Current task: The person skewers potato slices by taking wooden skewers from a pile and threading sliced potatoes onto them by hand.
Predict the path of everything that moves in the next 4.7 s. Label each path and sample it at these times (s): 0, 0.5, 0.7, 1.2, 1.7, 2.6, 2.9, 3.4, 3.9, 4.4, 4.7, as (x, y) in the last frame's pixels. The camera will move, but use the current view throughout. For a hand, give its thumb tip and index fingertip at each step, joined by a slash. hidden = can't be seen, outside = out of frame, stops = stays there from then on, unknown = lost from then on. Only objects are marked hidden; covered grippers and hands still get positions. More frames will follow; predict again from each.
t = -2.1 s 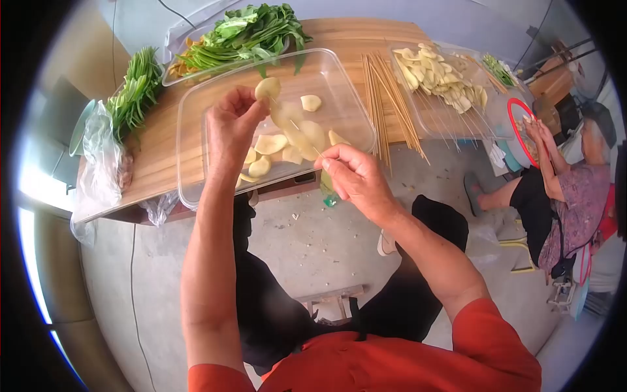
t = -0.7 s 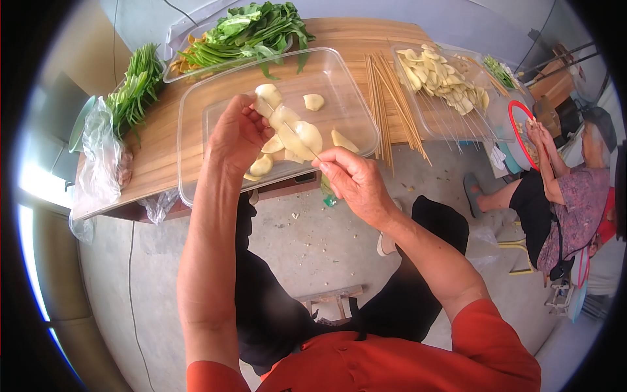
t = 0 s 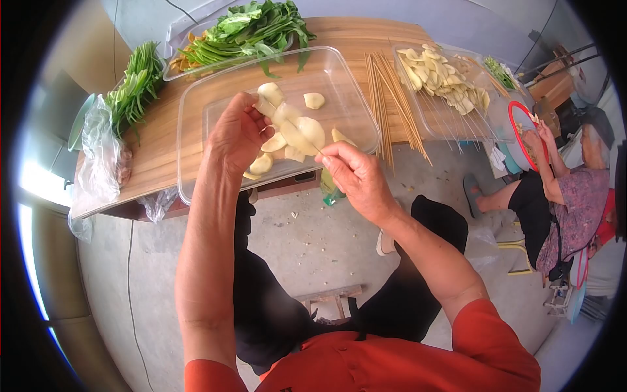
skewer loaded with potato slices: (289, 127) (291, 128) (291, 128) (283, 124) (288, 124) (286, 122) (287, 122) (298, 105) (300, 104) (303, 104) (296, 108)
left hand: (255, 96)/(263, 97) (255, 97)/(264, 99) (257, 97)/(266, 99) (249, 94)/(259, 93) (256, 94)/(265, 94) (252, 93)/(259, 93) (253, 92)/(264, 94) (284, 93)/(282, 88) (301, 107)/(302, 95) (304, 109)/(306, 98) (287, 96)/(298, 96)
right hand: (326, 159)/(323, 164) (324, 162)/(318, 170) (325, 161)/(321, 172) (324, 161)/(318, 163) (328, 157)/(324, 166) (328, 160)/(323, 165) (327, 158)/(323, 165) (329, 148)/(324, 155) (331, 147)/(324, 153) (331, 147)/(326, 155) (326, 149)/(321, 159)

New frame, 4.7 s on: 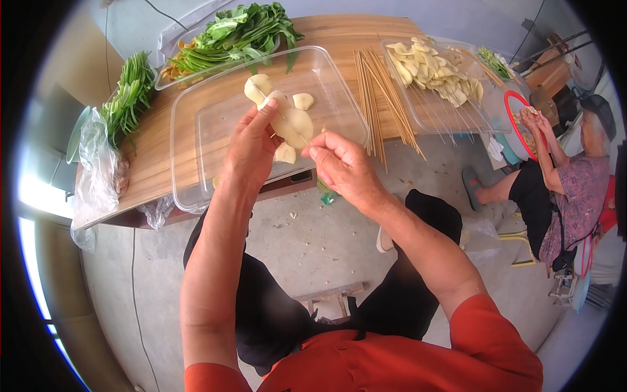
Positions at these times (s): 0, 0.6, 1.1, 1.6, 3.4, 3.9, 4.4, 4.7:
skewer loaded with potato slices: (281, 111) (254, 107) (272, 104) (411, 47) hidden hidden hidden hidden
left hand: (272, 100)/(283, 99) (241, 95)/(250, 89) (228, 94)/(253, 97) (225, 94)/(249, 95) (220, 123)/(240, 121) (194, 133)/(216, 129) (183, 142)/(203, 136) (185, 141)/(203, 135)
right hand: (313, 150)/(309, 160) (307, 165)/(302, 164) (340, 165)/(338, 160) (447, 103)/(436, 102) unknown

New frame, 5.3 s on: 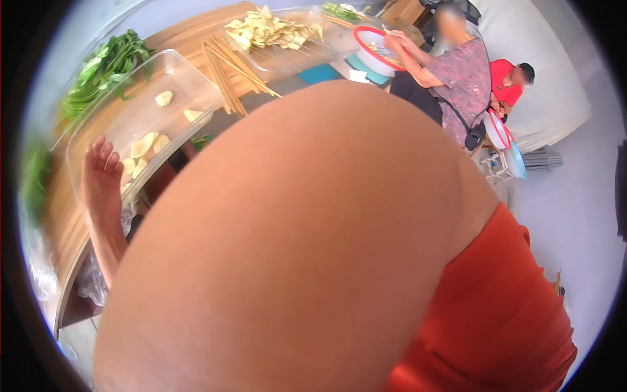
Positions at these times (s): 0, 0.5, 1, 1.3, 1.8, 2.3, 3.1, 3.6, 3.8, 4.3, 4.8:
left hand: (92, 148)/(104, 139) (96, 142)/(108, 136) (92, 155)/(103, 137) (87, 145)/(98, 137) (83, 152)/(92, 142) (88, 148)/(97, 139) (101, 135)/(111, 128) unknown

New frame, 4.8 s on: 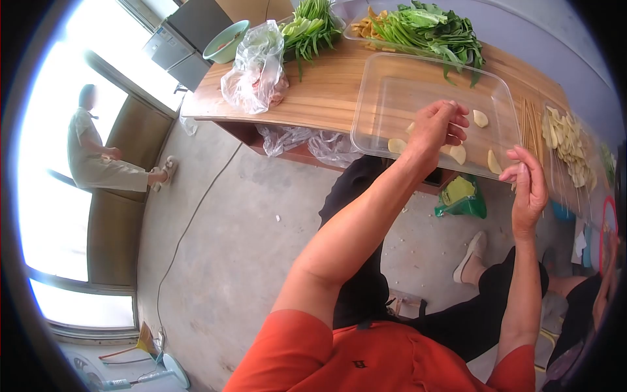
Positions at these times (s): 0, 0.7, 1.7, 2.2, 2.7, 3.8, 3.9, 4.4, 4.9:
bunch of wooden skewers: (531, 132) (531, 132) (537, 156) (535, 154) (542, 159) (537, 154) (537, 154) (543, 154) (544, 158)
single wooden skewer: hidden hidden hidden (528, 155) (541, 155) (532, 147) (532, 147) (535, 160) (538, 159)
left hand: (452, 104)/(463, 113) (459, 106)/(467, 115) (506, 139)/(502, 147) (514, 147)/(507, 154) (512, 156)/(507, 160) stops
right hand: (522, 166)/(516, 148) (547, 164)/(546, 149) (527, 200)/(531, 200) (528, 199)/(529, 190) (532, 200)/(534, 195) (522, 190)/(523, 189) (521, 189)/(522, 189) (532, 188)/(536, 185) (515, 193)/(523, 186)

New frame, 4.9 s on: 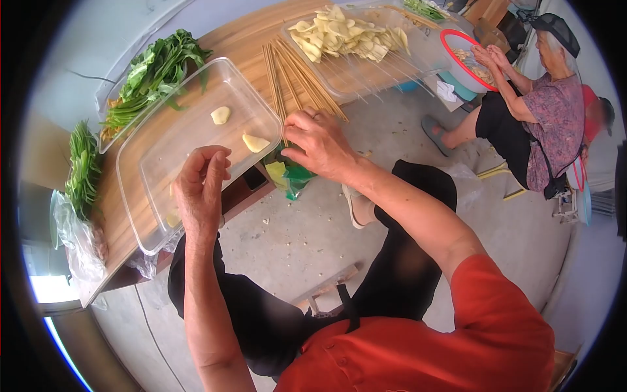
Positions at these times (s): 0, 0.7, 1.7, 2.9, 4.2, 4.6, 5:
thin metal skewer: hidden hidden (323, 55) (226, 110) (266, 92) (272, 91) (271, 107)
small rounded potato slice: (220, 115) (220, 115) (220, 115) (220, 115) (219, 114) (207, 133) (196, 152)
wedge-shaped potato slice: (255, 142) (255, 142) (255, 142) (255, 142) (255, 142) (250, 145) (196, 196)
left hand: (218, 155)/(227, 156) (222, 158)/(226, 159) (229, 155)/(232, 157) (153, 159)/(157, 144) (221, 113)/(209, 98) (251, 153)/(254, 138) (189, 190)/(191, 184)
right hand: (289, 149)/(287, 137) (295, 120)/(294, 116) (278, 39)/(279, 36) (277, 79)/(263, 93) (268, 89)/(254, 98) (274, 85)/(260, 94) (265, 93)/(255, 102)

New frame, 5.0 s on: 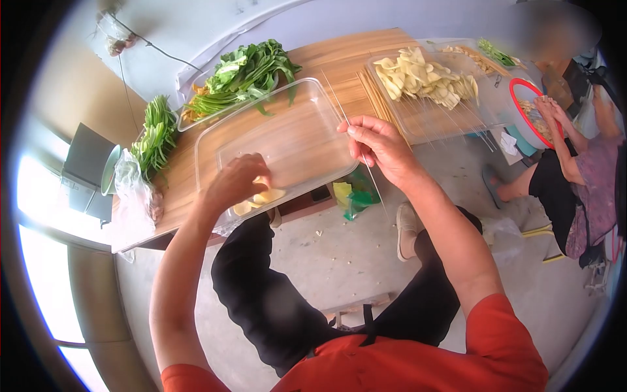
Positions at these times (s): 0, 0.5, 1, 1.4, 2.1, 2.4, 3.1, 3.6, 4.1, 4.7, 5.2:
thin metal skewer: (355, 140) (340, 147) (322, 150) (322, 153) (320, 156) (315, 161) (299, 183) (297, 186) (297, 186) (298, 189) (291, 187)
small rounded potato slice: (277, 158) (260, 176) (260, 176) (260, 176) (260, 176) (260, 176) (260, 176) (260, 176) (260, 176) (260, 176) hidden
wedge-shaped potato slice: (270, 195) (276, 192) (274, 188) (288, 175) stops
squarish potato slice: hidden hidden hidden (254, 199) (280, 189) stops
oval potato slice: hidden hidden hidden hidden (237, 188) (240, 186) (243, 152) (244, 148) (244, 148) (244, 150) (236, 149)
left hand: (265, 188)/(269, 184) (252, 165)/(250, 163) (263, 192)/(259, 186) (255, 188)/(247, 181) (236, 194)/(229, 188) (242, 195)/(232, 185) (235, 154)/(237, 153) (238, 153)/(240, 145) (237, 153)/(240, 143) (241, 155)/(238, 147) (216, 147)/(245, 128)
right hand: (352, 128)/(342, 133) (339, 139)/(329, 145) (324, 153)/(316, 160) (324, 155)/(316, 162) (322, 159)/(314, 164) (318, 163)/(311, 169) (306, 188)/(298, 190) (302, 191)/(294, 192) (302, 190)/(294, 192) (305, 196)/(296, 193) (299, 193)/(285, 193)

